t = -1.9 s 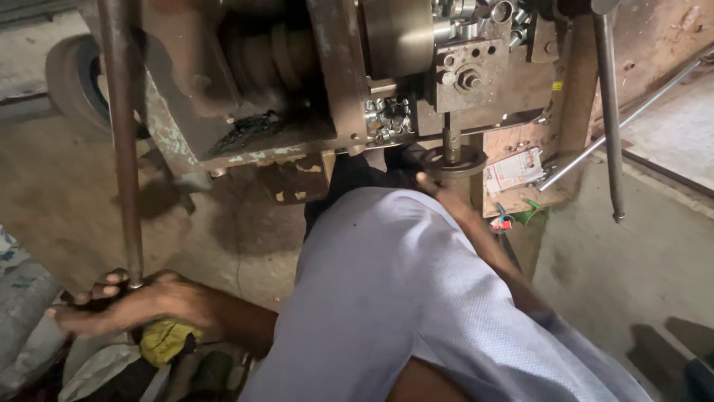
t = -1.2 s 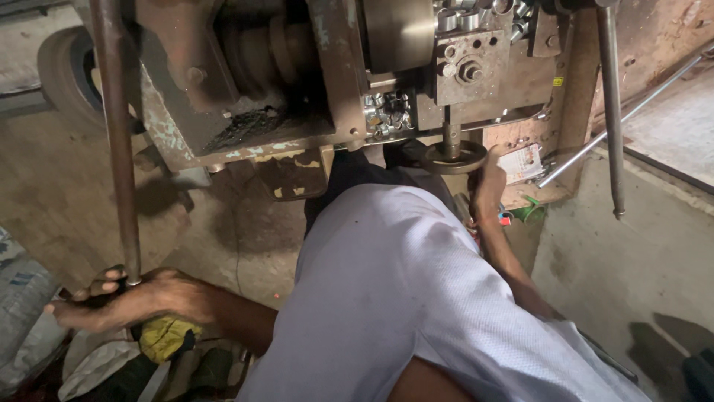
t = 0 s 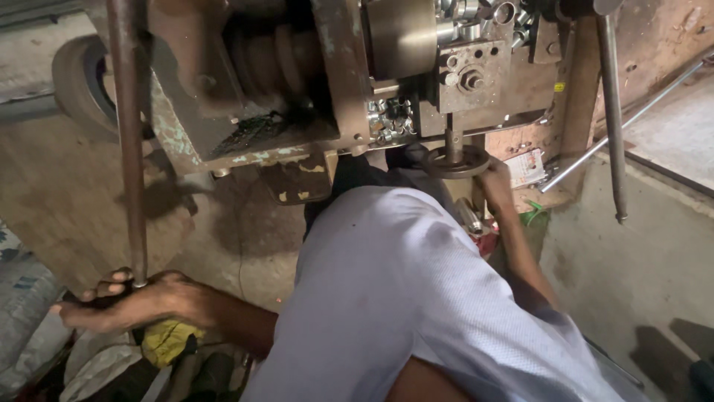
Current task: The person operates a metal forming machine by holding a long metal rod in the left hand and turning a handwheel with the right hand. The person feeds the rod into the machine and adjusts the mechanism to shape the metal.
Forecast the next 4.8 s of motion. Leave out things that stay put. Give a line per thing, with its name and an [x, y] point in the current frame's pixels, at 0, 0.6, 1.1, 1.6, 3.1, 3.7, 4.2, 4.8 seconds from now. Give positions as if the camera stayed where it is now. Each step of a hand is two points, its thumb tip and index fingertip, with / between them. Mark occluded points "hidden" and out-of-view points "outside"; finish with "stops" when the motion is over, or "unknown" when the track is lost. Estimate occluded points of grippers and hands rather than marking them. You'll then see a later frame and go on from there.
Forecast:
right hand: [458, 171]/[454, 162] [505, 146]/[469, 157] [420, 178]/[431, 175] [433, 177]/[431, 169] [491, 156]/[465, 173] [421, 185]/[429, 178] [442, 179]/[436, 170] [501, 153]/[467, 158]

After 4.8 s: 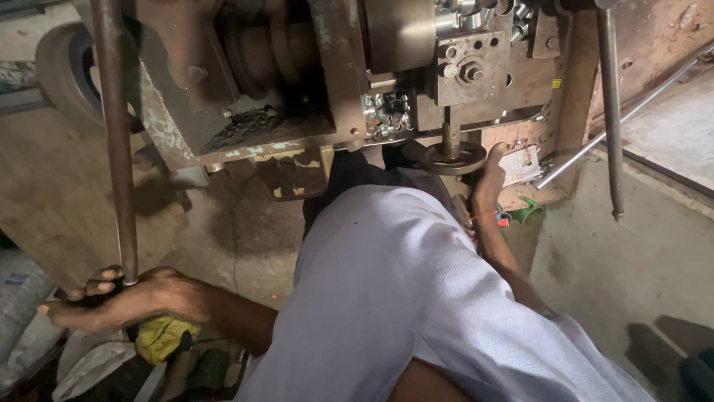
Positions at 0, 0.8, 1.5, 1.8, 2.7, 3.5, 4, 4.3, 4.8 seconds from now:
right hand: [502, 148]/[467, 153] [456, 157]/[457, 150] [432, 175]/[426, 175] [430, 164]/[430, 157] [450, 161]/[447, 169] [437, 162]/[437, 156] [429, 170]/[429, 170] [503, 141]/[468, 151] [486, 151]/[464, 177]

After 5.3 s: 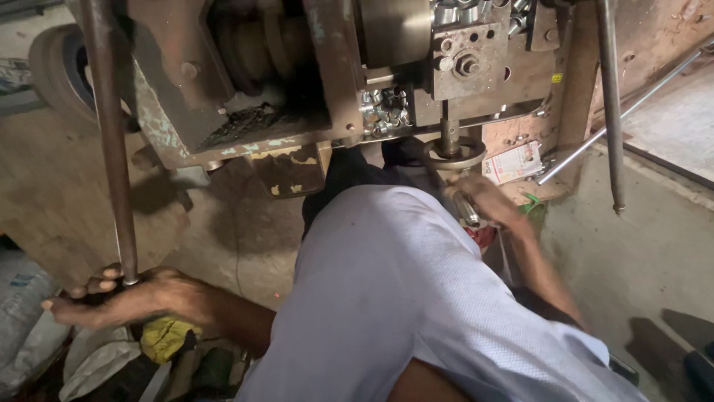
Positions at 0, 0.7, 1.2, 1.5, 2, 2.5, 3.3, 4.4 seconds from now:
left hand: [53, 314]/[81, 292] [47, 313]/[85, 298] [53, 319]/[86, 297] [56, 320]/[88, 299] [53, 317]/[86, 297] [72, 314]/[85, 293] [54, 316]/[83, 297] [56, 321]/[82, 290]
right hand: [458, 179]/[452, 182] [463, 163]/[453, 157] [503, 145]/[469, 150] [505, 136]/[475, 158] [450, 157]/[451, 143] [450, 158]/[444, 151] [496, 147]/[466, 150] [424, 180]/[431, 170]

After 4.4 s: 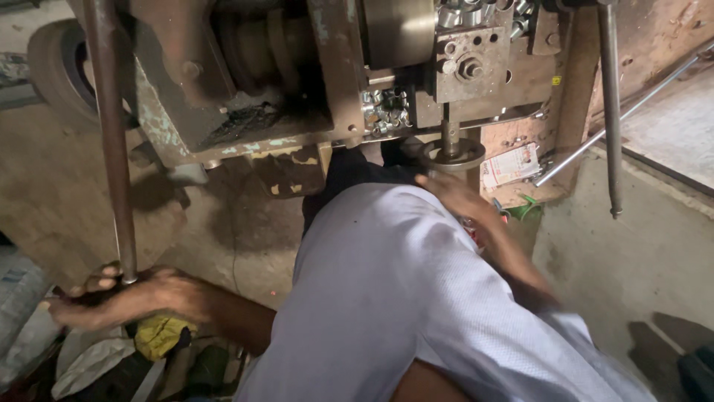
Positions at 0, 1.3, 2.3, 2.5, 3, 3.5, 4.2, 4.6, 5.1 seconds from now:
left hand: [52, 317]/[79, 286] [57, 319]/[85, 291] [71, 312]/[72, 282] [53, 309]/[73, 284] [41, 308]/[83, 289] [50, 312]/[87, 290] [56, 311]/[89, 284] [48, 311]/[81, 288] [47, 309]/[80, 291]
right hand: [424, 181]/[432, 171] [509, 141]/[472, 149] [445, 161]/[436, 153] [434, 170]/[430, 155] [464, 162]/[440, 170] [507, 131]/[470, 146] [430, 174]/[434, 172] [423, 172]/[428, 164] [459, 162]/[438, 169]

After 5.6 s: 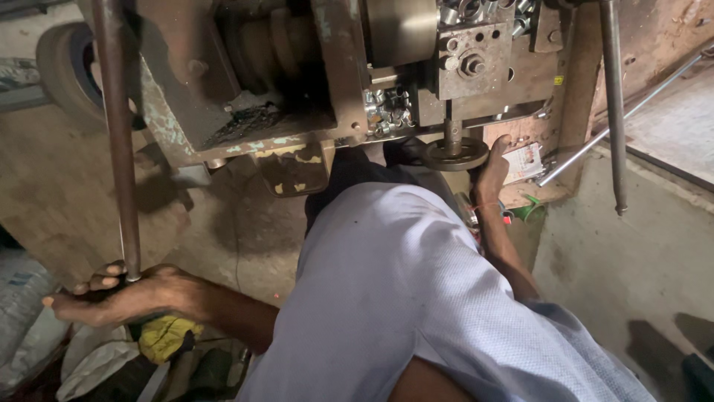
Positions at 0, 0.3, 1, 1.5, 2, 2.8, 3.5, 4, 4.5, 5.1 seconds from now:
left hand: [51, 308]/[94, 293] [57, 314]/[90, 291] [62, 314]/[90, 291] [49, 308]/[87, 291] [58, 317]/[93, 290] [59, 314]/[77, 284] [48, 310]/[88, 295] [52, 313]/[91, 294] [56, 310]/[79, 290] [75, 308]/[97, 286]
right hand: [508, 137]/[471, 153] [418, 172]/[421, 159] [441, 160]/[436, 158] [422, 171]/[425, 170] [507, 141]/[471, 150] [428, 184]/[432, 182] [443, 157]/[444, 155] [504, 141]/[470, 150] [413, 164]/[421, 157] [443, 163]/[431, 155]

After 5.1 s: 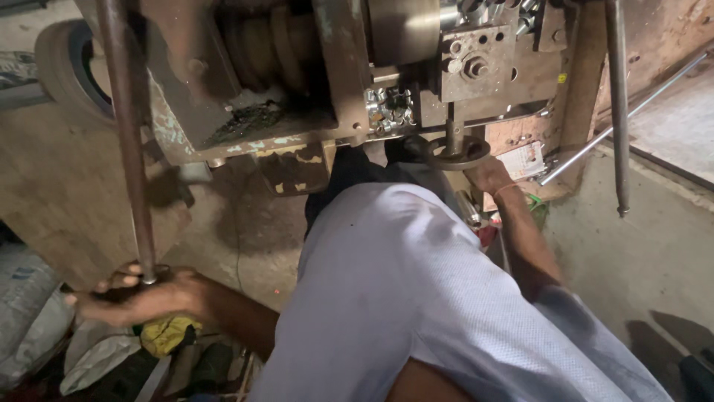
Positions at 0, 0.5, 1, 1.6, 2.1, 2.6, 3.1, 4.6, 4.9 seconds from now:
left hand: [77, 307]/[98, 284] [50, 310]/[85, 291] [59, 308]/[98, 295] [67, 317]/[83, 286] [78, 307]/[106, 287] [53, 313]/[83, 292] [60, 313]/[88, 288] [63, 305]/[69, 283] [56, 309]/[93, 290]
right hand: [445, 161]/[434, 153] [440, 161]/[444, 152] [513, 143]/[477, 156] [429, 163]/[429, 157] [442, 160]/[440, 152] [449, 159]/[448, 151] [510, 141]/[474, 148] [466, 177]/[455, 170] [440, 173]/[434, 175]

